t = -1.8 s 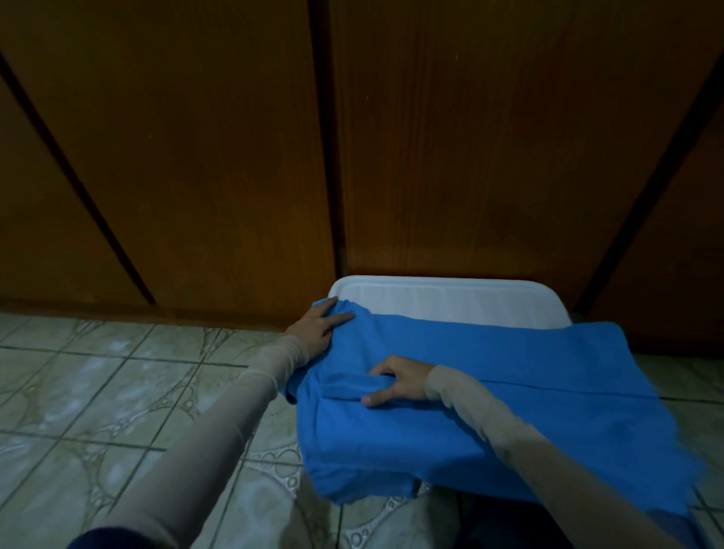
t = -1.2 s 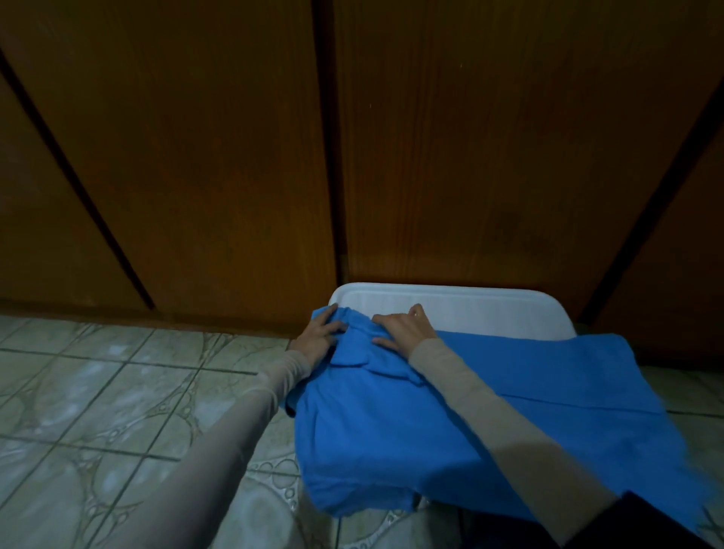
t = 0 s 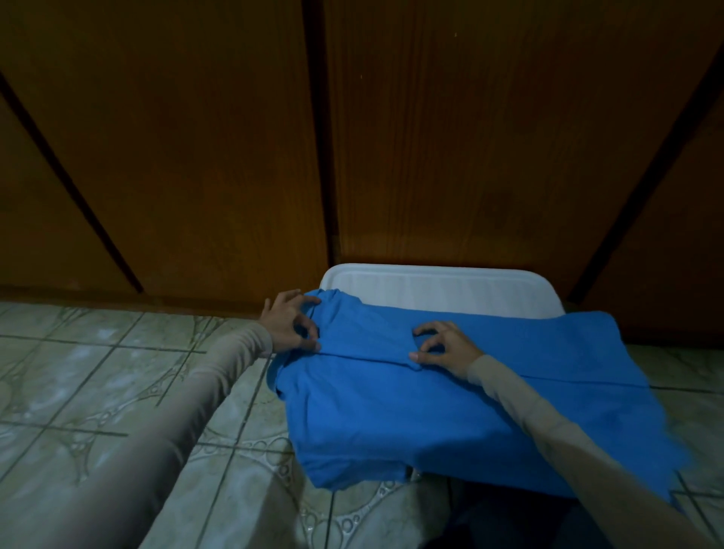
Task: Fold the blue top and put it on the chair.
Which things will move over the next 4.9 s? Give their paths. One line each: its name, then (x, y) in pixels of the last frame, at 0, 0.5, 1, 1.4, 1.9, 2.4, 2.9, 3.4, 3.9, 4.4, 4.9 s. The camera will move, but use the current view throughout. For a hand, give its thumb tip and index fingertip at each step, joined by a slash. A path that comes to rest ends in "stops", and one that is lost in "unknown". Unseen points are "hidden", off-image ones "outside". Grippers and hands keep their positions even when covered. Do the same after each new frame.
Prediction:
blue top: (469, 396) (457, 394) (446, 373) (445, 349) (447, 350) (444, 350) (433, 334) (442, 321) (434, 318) (437, 317) (450, 314)
left hand: (323, 348)/(319, 337) (403, 347)/(404, 322) (420, 340)/(424, 311) (423, 310)/(424, 286) (413, 318)/(410, 283) (466, 420)/(458, 354) (426, 346)/(436, 343) (447, 296)/(430, 289) (472, 325)/(485, 292) (429, 312)/(438, 300) (355, 342)/(362, 340)
right hand: (406, 356)/(411, 344) (466, 352)/(468, 325) (478, 336)/(480, 306) (474, 308)/(477, 281) (506, 334)/(507, 305) (535, 413)/(514, 358) (595, 369)/(571, 356) (587, 311)/(610, 308) (569, 308)/(591, 281) (465, 339)/(456, 308) (420, 327)/(416, 312)

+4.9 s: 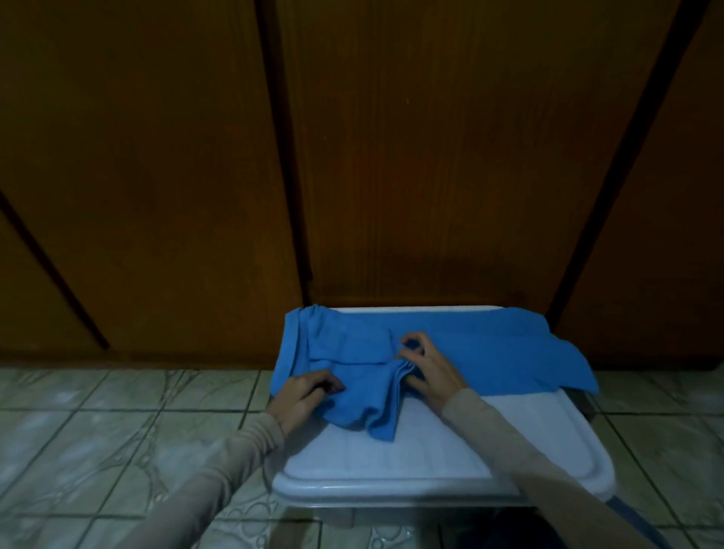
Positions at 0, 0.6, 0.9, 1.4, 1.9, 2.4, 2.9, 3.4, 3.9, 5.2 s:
blue top: (424, 357) (426, 354) (420, 355) (421, 355) (422, 356) (429, 358) (427, 357) (423, 357) (442, 374) (474, 415)
left hand: (329, 393)/(338, 390) (315, 351)/(306, 362) (322, 360)/(308, 326) (324, 345)/(312, 335) (356, 362)/(350, 338) (343, 328)/(352, 343) (346, 362)/(328, 340) (373, 377)/(357, 360) (358, 360)/(378, 330) (459, 483)/(473, 430)
right hand: (396, 371)/(392, 356) (395, 294)/(400, 301) (418, 340)/(415, 320) (437, 347)/(443, 342) (376, 324)/(392, 333) (380, 335)/(369, 314) (408, 351)/(377, 347) (460, 344)/(458, 323) (490, 364)/(490, 342) (550, 450)/(520, 426)

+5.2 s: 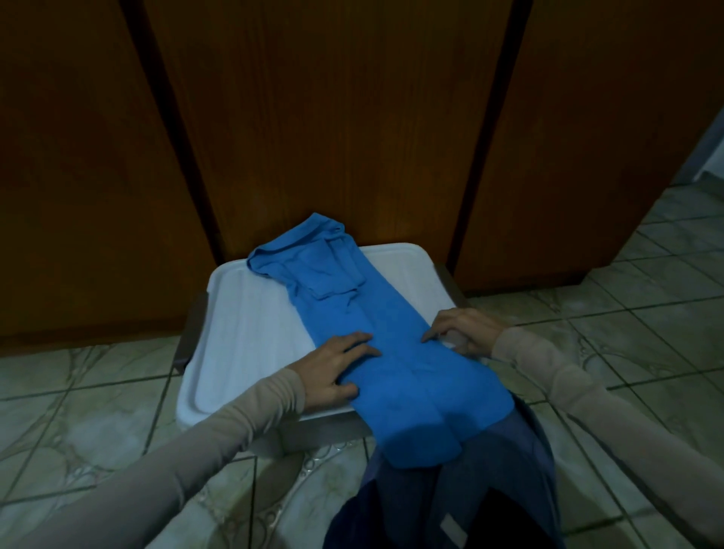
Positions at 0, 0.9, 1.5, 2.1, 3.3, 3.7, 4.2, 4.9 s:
blue top: (379, 334) (349, 328) (346, 339) (346, 321) (340, 317) (344, 320) (342, 300) (343, 308)
left hand: (361, 387)/(378, 347) (307, 318)/(302, 329) (306, 302)/(295, 319) (288, 251)/(291, 262) (333, 310)/(323, 284) (293, 329)/(312, 303) (301, 324)/(304, 317) (290, 289)/(278, 297)
right hand: (443, 353)/(421, 339) (384, 320)/(393, 323) (382, 307)/(380, 316) (378, 252)/(376, 258) (348, 312)/(354, 282) (398, 324)/(371, 300) (383, 317)/(389, 316) (379, 289)/(398, 295)

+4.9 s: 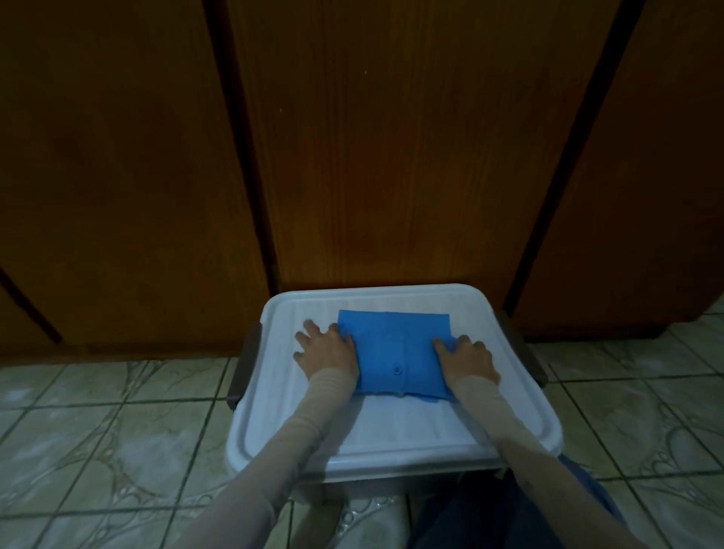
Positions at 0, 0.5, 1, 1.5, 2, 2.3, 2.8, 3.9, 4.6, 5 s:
blue top: (396, 353) (393, 349) (391, 351) (394, 352) (395, 348) (400, 286) (439, 345) stops
left hand: (344, 329)/(329, 334) (342, 329)/(333, 322) (385, 327)/(387, 309) (375, 333)/(381, 313) (297, 333)/(313, 323) (314, 336)/(327, 322) (385, 355)/(383, 335) (381, 331)/(375, 330) (410, 328)/(401, 307) (405, 333)/(374, 328)
right hand: (437, 336)/(455, 344) (444, 330)/(452, 331) (401, 331)/(408, 308) (399, 354)/(387, 321) (377, 409)/(368, 353) (409, 301)/(421, 271) (476, 336)/(490, 340) (486, 333)/(509, 340) (453, 339)/(482, 315) (475, 336)/(505, 332)

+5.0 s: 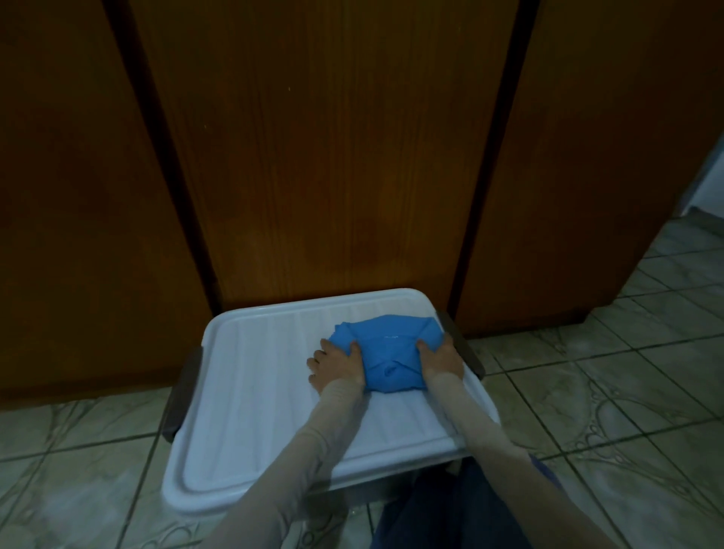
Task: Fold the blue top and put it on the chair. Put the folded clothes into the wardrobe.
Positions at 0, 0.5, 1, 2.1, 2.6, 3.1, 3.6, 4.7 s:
blue top: (389, 351) (407, 349) (681, 293) outside outside outside outside outside
left hand: (352, 340)/(322, 339) (369, 332)/(352, 317) (645, 271)/(624, 235) outside outside outside outside (671, 220)/(678, 202)
right hand: (419, 337)/(447, 330) (435, 325)/(457, 311) outside outside outside outside outside outside

